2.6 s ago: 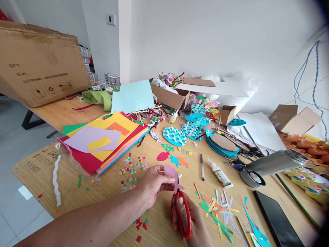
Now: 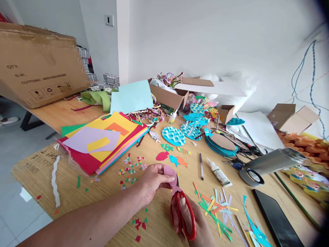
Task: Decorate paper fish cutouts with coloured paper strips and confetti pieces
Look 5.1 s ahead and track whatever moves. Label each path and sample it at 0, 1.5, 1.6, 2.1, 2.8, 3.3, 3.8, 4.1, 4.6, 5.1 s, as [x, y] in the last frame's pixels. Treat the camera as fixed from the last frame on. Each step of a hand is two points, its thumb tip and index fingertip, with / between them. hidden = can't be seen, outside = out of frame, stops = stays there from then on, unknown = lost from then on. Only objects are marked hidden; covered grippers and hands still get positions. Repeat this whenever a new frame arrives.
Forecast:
red-handled scissors: [182, 206] [184, 206] [184, 206] [185, 206] [185, 206] [185, 206] [193, 202] [200, 204] [210, 201] [208, 200]
pink striped paper fish: [172, 176] [171, 177] [171, 177] [172, 177] [172, 176] [172, 176] [171, 174] [172, 171] [183, 192] [186, 198]
left hand: [179, 179]/[174, 175] [178, 180]/[173, 175] [177, 179]/[173, 175] [177, 179]/[172, 175] [177, 180]/[173, 175] [178, 179]/[173, 174] [178, 175]/[172, 172] [178, 173]/[173, 170] [182, 193]/[189, 198] [177, 190]/[194, 205]
right hand: [178, 195]/[172, 209] [181, 194]/[174, 210] [181, 194]/[175, 210] [181, 195]/[175, 210] [180, 196]/[175, 212] [181, 195]/[175, 210] [191, 191]/[184, 205] [193, 198]/[186, 210] [199, 197]/[191, 192] [196, 195]/[194, 191]

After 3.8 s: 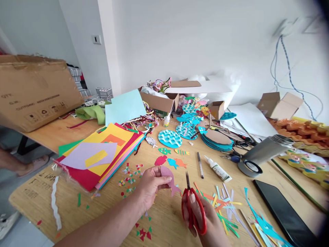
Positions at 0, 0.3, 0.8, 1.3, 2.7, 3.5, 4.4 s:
red-handled scissors: [192, 202] [197, 203] [207, 199] [205, 198] [215, 199] [207, 198] [205, 201]
pink striped paper fish: [169, 178] [169, 174] [180, 194] [184, 199] [185, 195] [182, 194] [178, 186]
left hand: [175, 178]/[170, 176] [175, 175]/[170, 173] [180, 195]/[187, 198] [175, 193]/[193, 205] [189, 197]/[183, 200] [182, 196]/[178, 196] [186, 194]/[183, 191]
right hand: [188, 192]/[184, 208] [190, 198]/[186, 212] [195, 197]/[189, 193] [193, 195]/[192, 191] [202, 191]/[202, 190] [195, 196]/[194, 192] [192, 195]/[192, 193]

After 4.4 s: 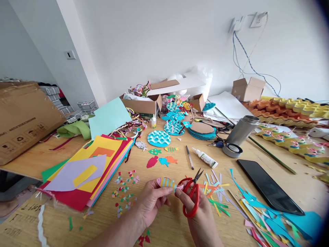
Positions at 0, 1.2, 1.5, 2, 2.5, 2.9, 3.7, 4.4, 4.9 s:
red-handled scissors: [192, 190] [173, 201] stops
pink striped paper fish: [167, 183] [154, 173] [155, 173] stops
left hand: [174, 189]/[172, 187] [162, 175]/[159, 174] [163, 176]/[160, 175] [164, 177]/[160, 174] [164, 178]/[160, 175] stops
right hand: [179, 188]/[181, 187] [166, 202]/[173, 206] [167, 199]/[174, 205] [168, 200]/[174, 205] [167, 198]/[174, 206] [166, 198]/[174, 207] [168, 199]/[176, 209] stops

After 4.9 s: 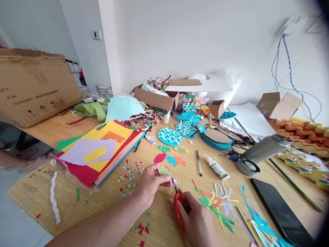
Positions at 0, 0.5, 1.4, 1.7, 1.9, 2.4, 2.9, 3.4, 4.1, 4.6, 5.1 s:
right hand: [172, 198]/[181, 210] [173, 198]/[181, 210] [174, 197]/[179, 207] [174, 197]/[179, 207] [174, 197]/[179, 207] [173, 197]/[178, 205] [174, 197]/[179, 206] [174, 197]/[178, 205] stops

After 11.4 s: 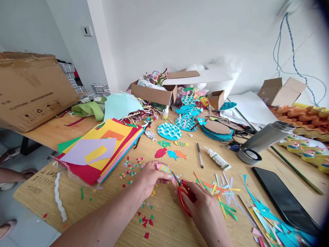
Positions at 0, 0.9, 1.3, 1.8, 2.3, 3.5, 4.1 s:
left hand: [173, 177]/[167, 167] [172, 178]/[167, 168] [172, 178]/[168, 168] [172, 178]/[168, 168] [172, 178]/[167, 168] [173, 177]/[170, 172] [173, 178]/[169, 174]

